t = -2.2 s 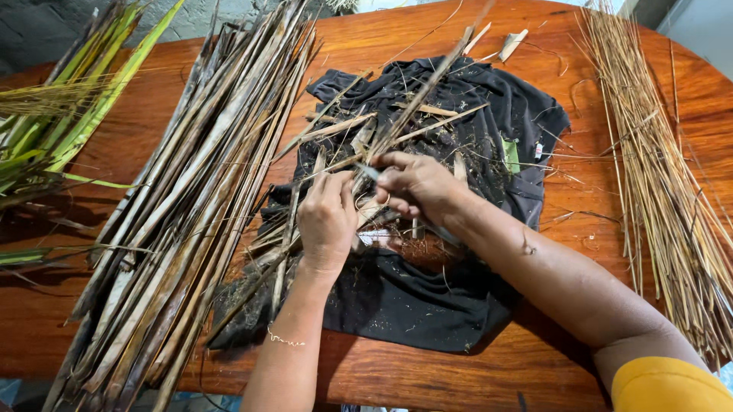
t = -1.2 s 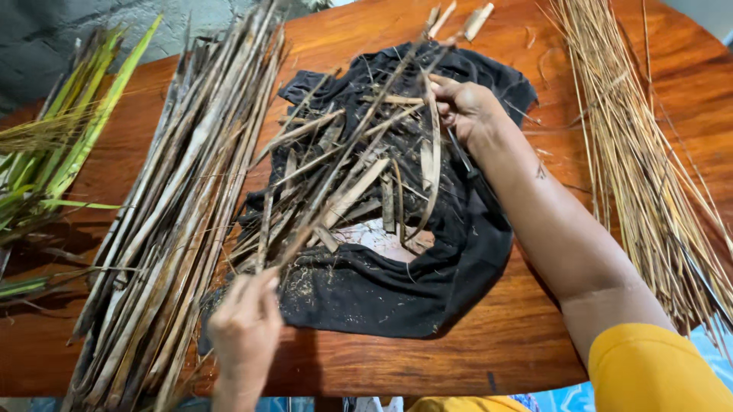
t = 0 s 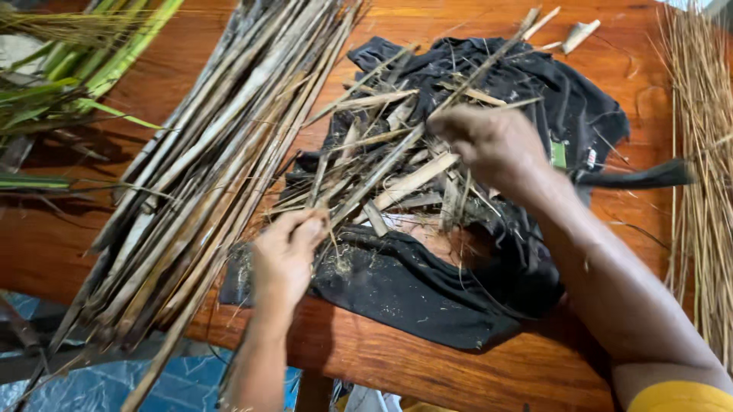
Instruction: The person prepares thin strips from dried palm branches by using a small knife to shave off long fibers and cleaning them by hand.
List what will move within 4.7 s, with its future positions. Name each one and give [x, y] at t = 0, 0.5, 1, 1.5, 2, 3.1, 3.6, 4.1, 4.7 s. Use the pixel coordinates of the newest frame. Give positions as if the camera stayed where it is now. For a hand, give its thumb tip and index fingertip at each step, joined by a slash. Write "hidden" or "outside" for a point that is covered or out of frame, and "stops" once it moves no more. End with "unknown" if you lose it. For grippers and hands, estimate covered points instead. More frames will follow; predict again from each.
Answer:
knife with black handle: [578, 177] [430, 216] [564, 187] [578, 190] [576, 173] [461, 223] [507, 199] [532, 182] [533, 180]
thin dried palm strip: [349, 192] [372, 164] [370, 131] [387, 119] [386, 117] [374, 174] [383, 214] [385, 234] [263, 233]
left hand: [319, 227]/[323, 217] [353, 197]/[355, 192] [336, 196]/[347, 193] [359, 192]/[367, 192] [362, 185]/[361, 191] [356, 201]/[362, 187] [366, 242]/[374, 227] [355, 271]/[364, 257] [244, 260]/[248, 246]
right hand: [449, 149]/[433, 130] [388, 200]/[366, 175] [449, 124]/[438, 84] [414, 149]/[421, 149] [411, 167]/[444, 170] [408, 164]/[389, 153] [474, 108]/[461, 94] [526, 90]/[501, 82] [527, 89]/[515, 73]

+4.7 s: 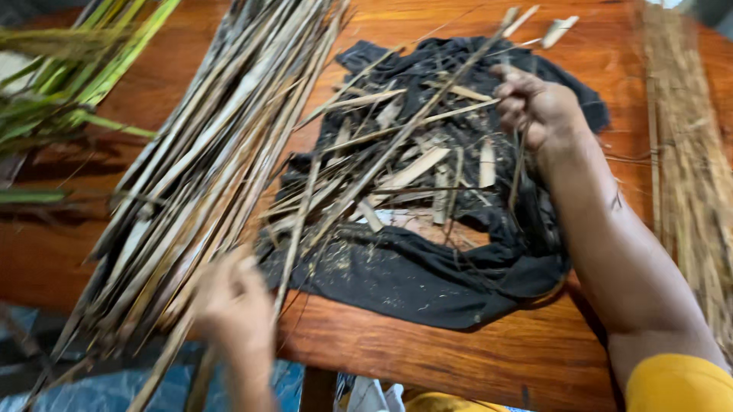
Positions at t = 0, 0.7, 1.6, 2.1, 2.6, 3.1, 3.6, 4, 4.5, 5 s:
knife with black handle: [521, 172] [400, 237] [431, 246] [470, 200] [437, 229] [441, 239] [478, 190] [460, 215] [466, 204] [495, 191]
thin dried palm strip: [261, 235] [356, 199] [363, 194] [356, 200] [366, 205] [360, 191] [362, 214] [371, 183] [364, 201] [377, 195]
left hand: [244, 262]/[246, 249] [341, 228]/[344, 222] [352, 233]/[351, 235] [337, 246]/[346, 244] [353, 240]/[356, 238] [344, 233]/[350, 230] [328, 263]/[334, 259] [347, 222]/[353, 217] [333, 237]/[347, 238] [337, 245]/[346, 233]
right hand: [510, 84]/[498, 69] [360, 218]/[342, 204] [367, 206]/[352, 206] [430, 131]/[407, 124] [381, 191]/[370, 188] [371, 199]/[354, 197] [439, 118]/[425, 117] [405, 151]/[387, 141] [416, 142]/[398, 130] [460, 98]/[443, 83]

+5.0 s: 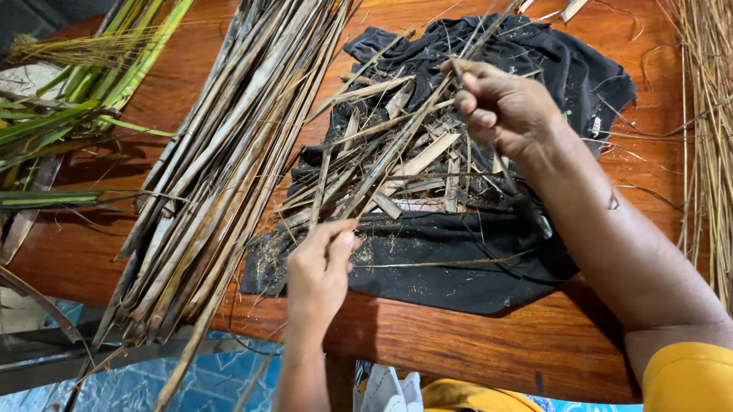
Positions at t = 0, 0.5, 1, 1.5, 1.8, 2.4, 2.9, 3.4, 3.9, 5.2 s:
knife with black handle: [506, 177] [456, 225] [496, 187] [470, 207] [479, 186] [491, 181] [524, 157] [452, 238] [450, 229] [437, 248]
thin dried palm strip: [384, 185] [365, 189] [378, 193] [374, 192] [375, 204] [361, 216] [250, 268] [346, 228] [362, 220] [354, 217]
left hand: [346, 237]/[355, 224] [346, 204]/[351, 200] [351, 233]/[358, 233] [349, 235]/[359, 235] [351, 247]/[363, 247] [325, 271]/[334, 264] [221, 313]/[218, 297] [321, 269]/[332, 261] [347, 254]/[358, 255] [346, 236]/[352, 239]
right hand: [467, 82]/[449, 67] [386, 178]/[362, 168] [443, 109]/[425, 97] [404, 155]/[391, 142] [423, 131]/[406, 130] [438, 115]/[425, 109] [501, 76]/[486, 69] [386, 206]/[362, 200] [387, 194]/[366, 188] [374, 217]/[353, 206]

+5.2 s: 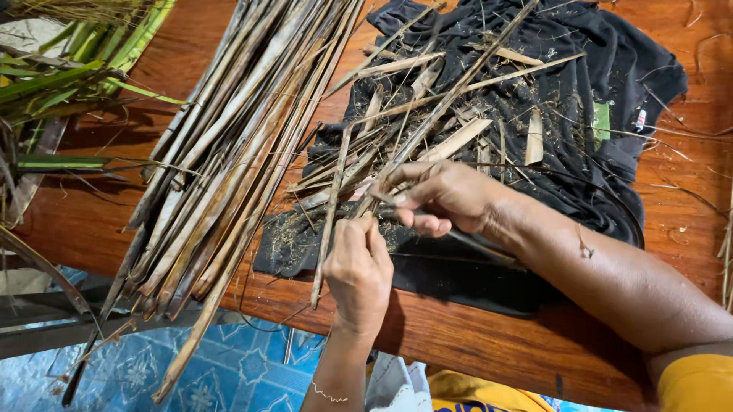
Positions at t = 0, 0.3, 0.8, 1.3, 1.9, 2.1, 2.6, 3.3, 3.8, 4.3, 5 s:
knife with black handle: [464, 238] [508, 186] [475, 222] [456, 252] [450, 254] [475, 224] [477, 215] [513, 192] [469, 230] [470, 240] [480, 210]
thin dried palm strip: [378, 200] [399, 184] [384, 194] [380, 194] [375, 197] [379, 197] [387, 192] [394, 189] [386, 188] [385, 181] [401, 170]
left hand: [369, 219]/[375, 223] [372, 225]/[378, 226] [367, 222]/[372, 224] [367, 224]/[366, 230] [362, 222]/[357, 229] [364, 229]/[357, 241] [372, 225]/[366, 225] [363, 233]/[374, 229] [364, 224]/[379, 222] [362, 222]/[377, 220] [376, 216]/[393, 212]
right hand: [399, 201]/[376, 189] [460, 114]/[440, 103] [413, 175]/[393, 162] [394, 219]/[368, 212] [385, 220]/[366, 211] [417, 177]/[389, 165] [419, 168]/[394, 158] [456, 125]/[428, 111] [409, 181]/[384, 173] [406, 204]/[374, 184] [422, 157]/[406, 153]

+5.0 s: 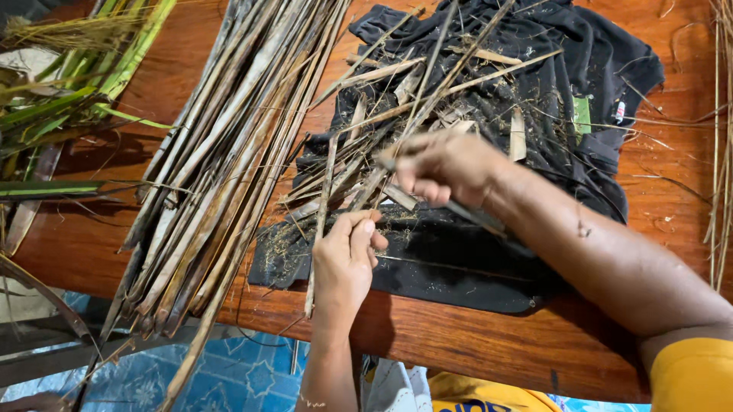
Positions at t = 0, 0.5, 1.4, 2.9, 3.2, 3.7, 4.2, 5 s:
knife with black handle: [464, 212] [449, 236] [477, 184] [451, 250] [501, 187] [482, 208] [452, 242] [456, 229]
thin dried palm strip: [385, 177] [374, 183] [395, 181] [374, 180] [386, 185] [386, 189] [366, 207] [374, 189]
left hand: [363, 224]/[379, 218] [354, 222]/[361, 217] [392, 252]/[386, 234] [358, 228]/[362, 213] [363, 238]/[359, 214] [356, 240]/[358, 231] [352, 242]/[349, 242] [354, 225]/[362, 221]
right hand: [404, 163]/[388, 161] [386, 196]/[364, 194] [428, 122]/[409, 115] [382, 213]/[360, 208] [440, 130]/[420, 105] [416, 155]/[422, 165] [387, 216]/[389, 215] [396, 182]/[378, 171]

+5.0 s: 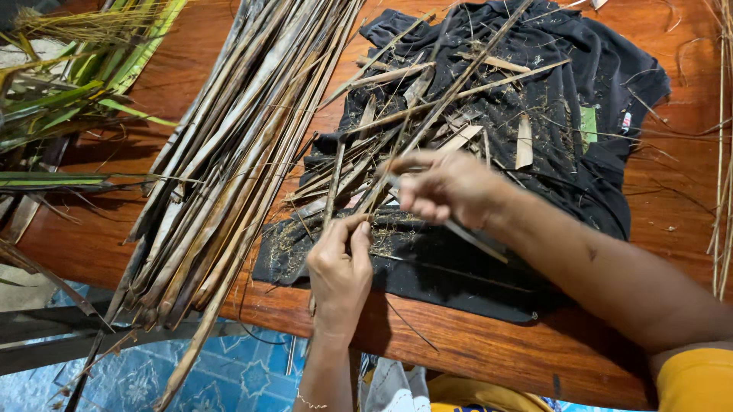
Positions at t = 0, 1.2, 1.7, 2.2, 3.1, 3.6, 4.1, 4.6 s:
knife with black handle: [460, 231] [481, 195] [450, 249] [455, 237] [451, 260] [500, 191] [465, 231] [461, 230]
thin dried palm strip: [380, 189] [380, 199] [368, 212] [369, 208] [371, 217] [351, 226] [380, 200] [385, 196]
left hand: [360, 223]/[368, 220] [351, 250]/[343, 248] [351, 244]/[351, 246] [352, 251]/[353, 251] [359, 248]/[361, 251] [307, 286]/[304, 279] [362, 236]/[370, 236] [380, 217]/[383, 207]
right hand: [403, 183]/[385, 171] [431, 135]/[426, 133] [386, 209]/[362, 195] [396, 194]/[376, 186] [377, 231]/[353, 221] [447, 117]/[436, 117] [398, 175]/[387, 174] [399, 179]/[387, 181]

